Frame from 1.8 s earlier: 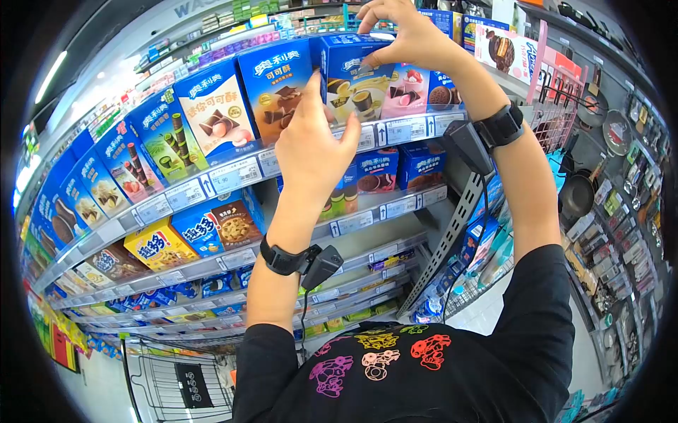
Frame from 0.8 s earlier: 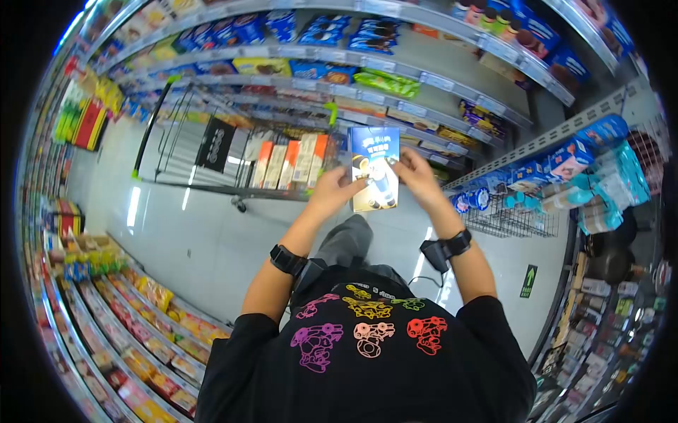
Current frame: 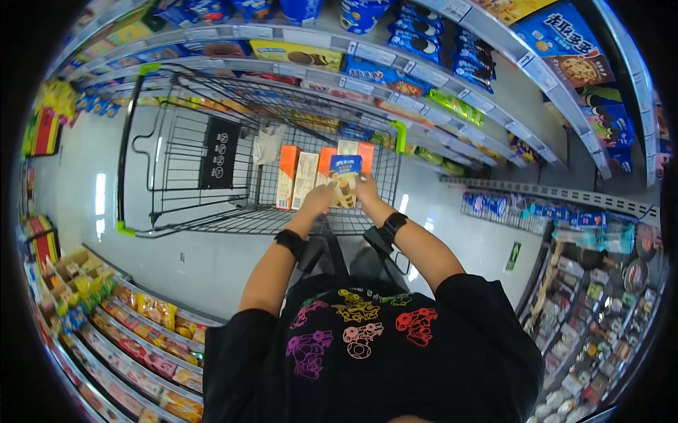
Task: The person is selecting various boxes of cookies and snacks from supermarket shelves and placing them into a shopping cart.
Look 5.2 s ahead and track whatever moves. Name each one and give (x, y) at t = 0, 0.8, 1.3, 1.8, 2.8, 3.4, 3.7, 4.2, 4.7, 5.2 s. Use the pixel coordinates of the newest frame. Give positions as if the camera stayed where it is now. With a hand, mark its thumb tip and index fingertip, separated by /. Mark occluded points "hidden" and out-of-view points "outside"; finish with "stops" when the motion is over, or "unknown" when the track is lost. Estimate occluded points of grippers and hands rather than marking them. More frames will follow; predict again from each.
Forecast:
blue and yellow Oreo wafer roll box: (344, 181) (339, 217) stops
blue and brown Oreo chocolate crisp box: hidden hidden hidden hidden hidden (626, 216) (401, 187) (344, 204) (338, 209) (339, 190)
left hand: (332, 190)/(330, 185) (333, 222)/(332, 209) (378, 181)/(370, 180) (648, 160)/(658, 143) unknown
right hand: (352, 176)/(357, 172) (347, 224)/(343, 209) (391, 198)/(387, 181) unknown

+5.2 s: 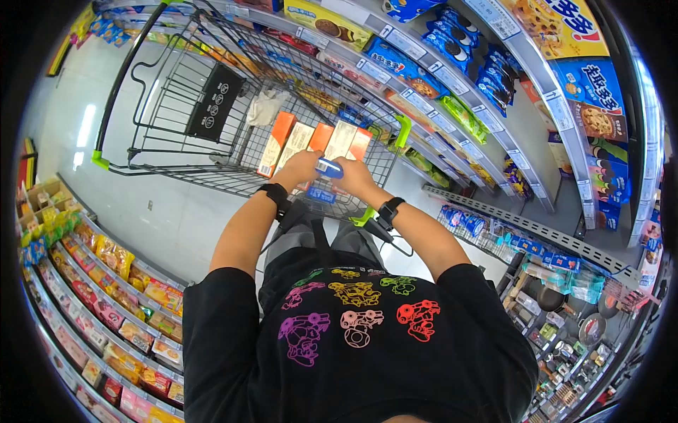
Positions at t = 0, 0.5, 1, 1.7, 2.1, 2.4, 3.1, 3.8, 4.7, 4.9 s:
blue and brown Oreo chocolate crisp box: (328, 169) (327, 189) (329, 186) (328, 180) stops
left hand: (316, 172)/(320, 156) (329, 176)/(323, 185) (338, 171)/(336, 178) (325, 156)/(328, 166) (319, 177)/(318, 186) (319, 175)/(316, 175) unknown
right hand: (335, 181)/(334, 165) (337, 198)/(336, 184) (336, 198)/(335, 180) (343, 192)/(342, 182) (331, 191)/(330, 186) (339, 195)/(338, 188) unknown

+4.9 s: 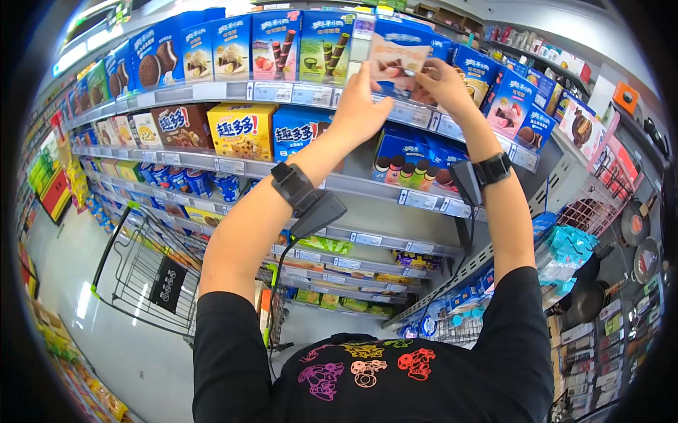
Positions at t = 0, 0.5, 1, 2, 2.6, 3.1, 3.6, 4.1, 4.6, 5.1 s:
blue and white Oreo mini crisp box: (398, 60) (377, 56) (376, 53) (369, 53) stops
Oreo strawberry wafer roll box: (274, 45) (274, 45) (274, 45) (274, 45) (274, 45) (268, 44) (203, 33) (189, 246) (228, 302) (238, 310)
left hand: (384, 100)/(362, 61) (368, 99)/(344, 64) (348, 99)/(340, 65) (262, 89)/(256, 54) (260, 76)/(245, 42) (261, 71)/(244, 44) (203, 39)/outside (192, 241)/(186, 224) (228, 306)/(223, 297) (238, 317)/(235, 305)
right hand: (413, 73)/(415, 70) (393, 69)/(398, 77) (393, 60)/(410, 67) (309, 28)/(327, 5) (288, 23)/(301, 8) (280, 26)/(302, 15) outside (204, 232)/(202, 220) (239, 305)/(239, 294) (244, 311)/(244, 300)

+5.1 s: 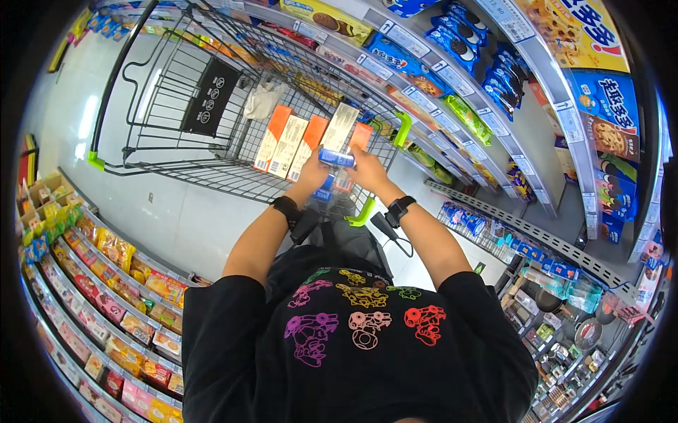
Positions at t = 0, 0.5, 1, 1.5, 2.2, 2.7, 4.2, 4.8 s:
Oreo strawberry wafer roll box: (336, 164) (323, 177) (311, 131) stops
left hand: (327, 166)/(322, 146) (319, 177)/(322, 170) unknown
right hand: (348, 171)/(351, 154) (348, 201)/(344, 182) unknown

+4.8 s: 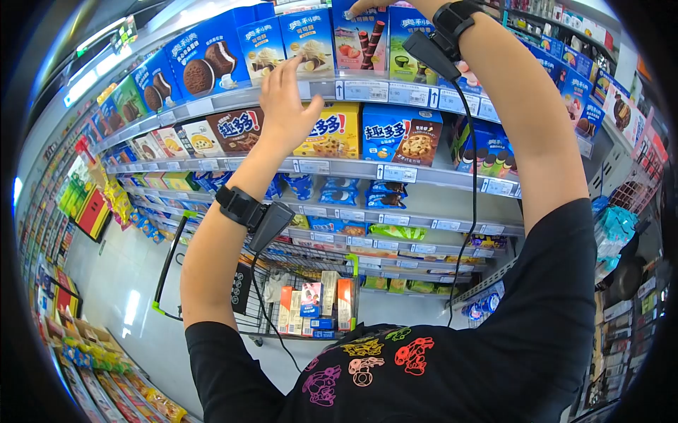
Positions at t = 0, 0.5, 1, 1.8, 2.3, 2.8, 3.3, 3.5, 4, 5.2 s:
Oreo strawberry wafer roll box: (361, 39) (361, 44) (338, 207) (326, 304) (329, 294) hidden hidden hidden hidden hidden
blue and pink Oreo strawberry crisp box: (570, 100) (570, 100) (570, 100) (570, 100) (570, 100) (570, 100) (575, 100) (575, 92) (579, 95) (329, 296)
left hand: (314, 95)/(299, 57) (308, 104)/(296, 67) (307, 108)/(276, 54) (325, 309)/(321, 299) (335, 306)/(334, 304) (411, 236)/(416, 222) (562, 117)/(559, 88) (561, 103)/(554, 81) (572, 109)/(564, 86) (316, 300)/(313, 297)
right hand: (356, 17)/(374, 4) (352, 25)/(374, 14) (333, 59)/(340, 17) (324, 301)/(323, 290) (332, 293)/(328, 282) (436, 203)/(435, 188) (572, 104)/(606, 113) (566, 96)/(603, 102) (573, 90)/(609, 100) (323, 290)/(339, 283)

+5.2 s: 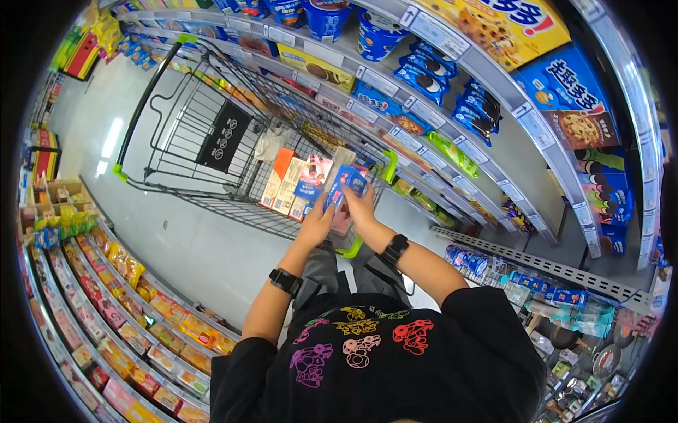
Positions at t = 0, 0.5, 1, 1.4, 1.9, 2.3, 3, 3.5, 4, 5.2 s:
blue and pink Oreo strawberry crisp box: hidden hidden hidden hidden hidden hidden hidden (427, 211) (321, 195) hidden
left hand: (332, 204)/(326, 192) (332, 186)/(350, 194) (493, 189)/(497, 175) unknown
right hand: (342, 187)/(361, 181) (339, 192)/(363, 188) (464, 220)/(478, 203) unknown

